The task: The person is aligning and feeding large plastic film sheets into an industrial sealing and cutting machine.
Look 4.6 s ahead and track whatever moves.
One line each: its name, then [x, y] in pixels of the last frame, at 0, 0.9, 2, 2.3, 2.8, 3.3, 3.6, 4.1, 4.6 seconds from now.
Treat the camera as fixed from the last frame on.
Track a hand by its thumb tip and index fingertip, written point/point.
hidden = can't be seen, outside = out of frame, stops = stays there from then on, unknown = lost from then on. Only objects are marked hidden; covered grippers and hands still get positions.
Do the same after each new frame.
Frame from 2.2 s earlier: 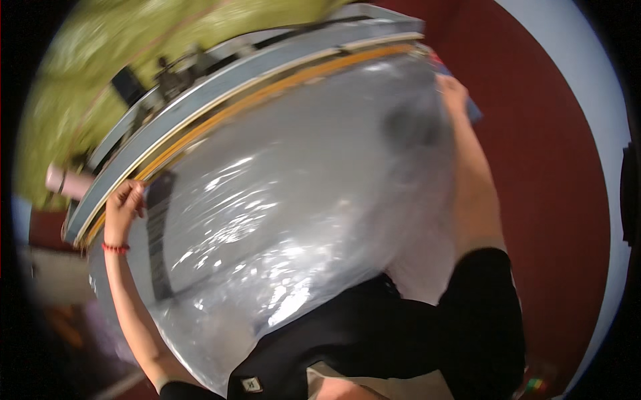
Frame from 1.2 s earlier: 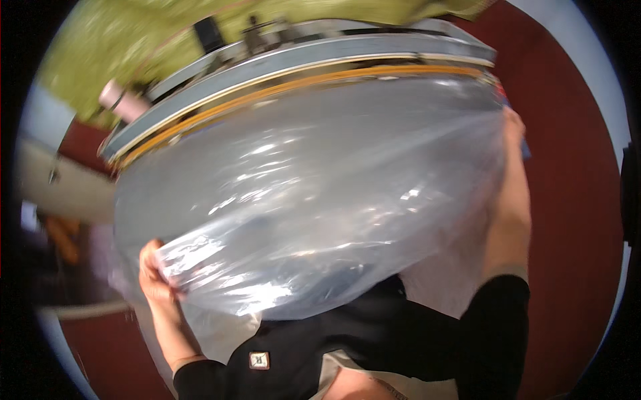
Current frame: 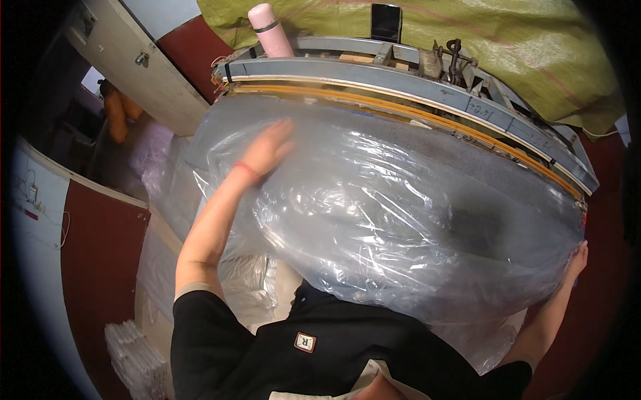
large clear plastic film sheet: [376, 220] [420, 210] [419, 209] [381, 219] [356, 233] [365, 256] [373, 216] [423, 234] [429, 234]
left hand: [291, 146]/[290, 126] [243, 95]/[244, 101] [250, 100]/[251, 99] [258, 126]/[260, 124] [235, 186]/[240, 184] [174, 179]/[180, 172] [208, 106]/[196, 97] [226, 119]/[222, 105] [515, 284]/[534, 255]
right hand: [585, 243]/[580, 242] [569, 187]/[565, 189] [580, 210]/[580, 211] [581, 181]/[589, 174] [379, 138]/[383, 140] [588, 271]/[586, 274] [582, 263]/[580, 269] [580, 254]/[580, 259] [578, 251]/[578, 253]

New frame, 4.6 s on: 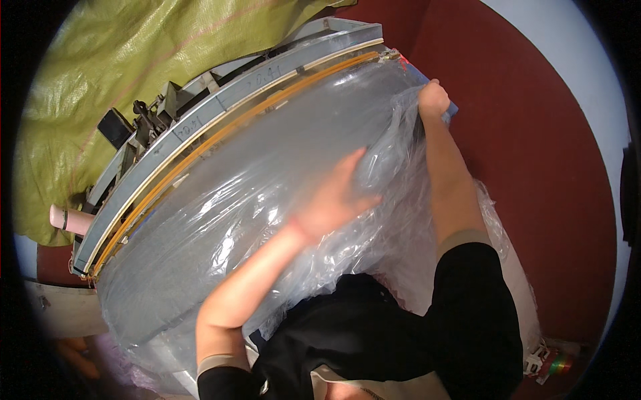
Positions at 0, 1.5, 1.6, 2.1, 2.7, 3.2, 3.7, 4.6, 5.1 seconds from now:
large clear plastic film sheet: [295, 220] [259, 266] [238, 282] [267, 253] [247, 261] [247, 245] [248, 223] [229, 248] [206, 306]
left hand: [369, 197]/[362, 155] [149, 340]/[149, 333] [115, 352]/[111, 352] [154, 302]/[142, 276] [148, 256]/[141, 248] [114, 244]/[121, 246] [104, 254]/[107, 259] [110, 270]/[109, 268] [116, 317]/[112, 312]
right hand: [432, 88]/[435, 88] [434, 83]/[441, 84] [432, 84]/[439, 85] [434, 82]/[440, 82] [452, 79]/[451, 82] [455, 61]/[452, 60] [368, 57]/[372, 62] [427, 57]/[429, 57] [130, 266]/[119, 254]

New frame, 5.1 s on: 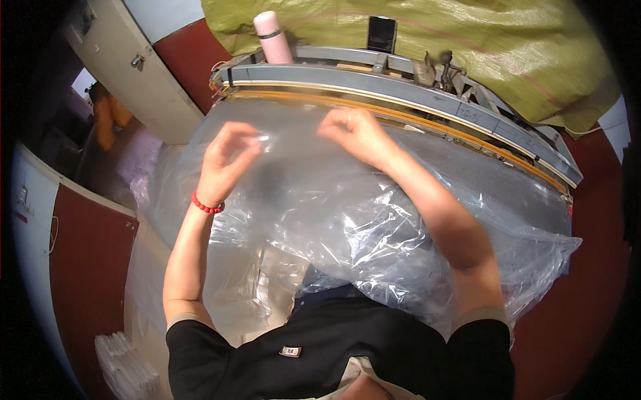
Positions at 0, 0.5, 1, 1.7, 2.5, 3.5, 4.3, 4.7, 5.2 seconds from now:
large clear plastic film sheet: [366, 230] [376, 247] [379, 217] [419, 259] [426, 247] [374, 234] [388, 227] [419, 208] [419, 206]
left hand: [255, 146]/[256, 138] [229, 246]/[234, 243] [242, 126]/[234, 112] [423, 174]/[424, 175] [244, 174]/[276, 127] [310, 175]/[310, 150] [292, 123]/[288, 125] [256, 93]/[257, 99] [245, 94]/[251, 95]
right hand: [327, 133]/[328, 114] [566, 225]/[566, 225] [574, 253]/[573, 256] [570, 250]/[570, 253] [569, 246]/[571, 249] [568, 240]/[570, 245] [585, 246]/[583, 246] [560, 187]/[559, 191] [566, 188]/[567, 190]

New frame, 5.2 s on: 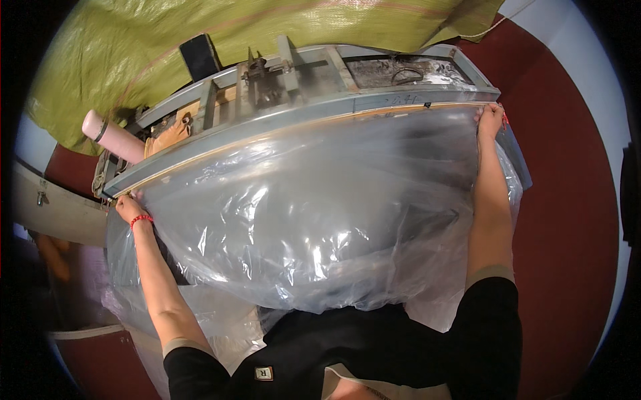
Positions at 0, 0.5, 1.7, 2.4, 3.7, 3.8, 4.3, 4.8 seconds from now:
large clear plastic film sheet: [316, 220] [320, 232] [257, 255] [310, 249] [293, 308] [284, 304] [296, 259] [302, 248]
left hand: [124, 190]/[129, 187] [153, 199]/[161, 201] [189, 247]/[186, 239] [159, 219]/[143, 206] [115, 344]/[108, 333] [78, 312]/[73, 304] [159, 263]/[151, 255] [195, 214]/[191, 210]
right hand: [487, 104]/[489, 105] [516, 145]/[519, 148] [366, 90]/[360, 89] [508, 155]/[509, 149] [513, 152]/[515, 155] [508, 147]/[509, 150] [510, 149]/[512, 154] [521, 151]/[518, 153]

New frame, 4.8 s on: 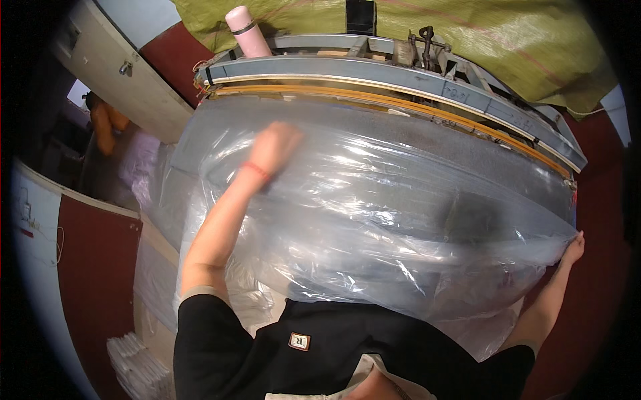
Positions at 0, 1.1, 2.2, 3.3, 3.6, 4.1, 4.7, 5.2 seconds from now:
large clear plastic film sheet: [376, 220] [406, 198] [371, 202] [354, 232] [368, 220] [365, 222] [388, 216] [392, 221]
left hand: [297, 137]/[295, 133] [248, 88]/[249, 94] [216, 125]/[213, 121] [213, 175]/[214, 171] [246, 145]/[245, 123] [256, 153]/[262, 151] [300, 107]/[296, 104] [310, 111]/[307, 105]
right hand: [581, 229]/[578, 231] [558, 162]/[556, 167] [428, 132]/[432, 133] [556, 216]/[557, 222] [556, 217]/[556, 224] [557, 218]/[557, 225] [559, 225]/[559, 232] [562, 253]/[560, 259]

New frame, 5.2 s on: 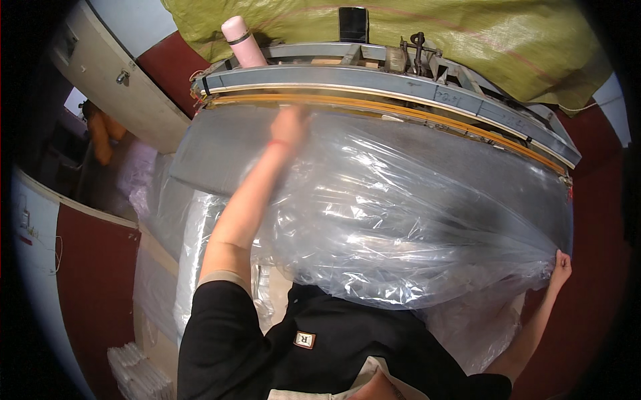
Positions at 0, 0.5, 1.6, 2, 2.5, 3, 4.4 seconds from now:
large clear plastic film sheet: [391, 225] [399, 217] [400, 203] [385, 220] [355, 234] [351, 233] [344, 208]
left hand: [309, 118]/[306, 113] [260, 99]/[262, 104] [237, 100]/[241, 105] [280, 121]/[279, 124] [286, 147]/[298, 147] [290, 152]/[303, 152] [223, 145]/[209, 130]
right hand: [560, 251]/[559, 257] [562, 189]/[561, 192] [555, 159]/[556, 162] [560, 244]/[564, 245] [348, 139]/[345, 117] [322, 128]/[321, 131] [569, 209]/[569, 211]

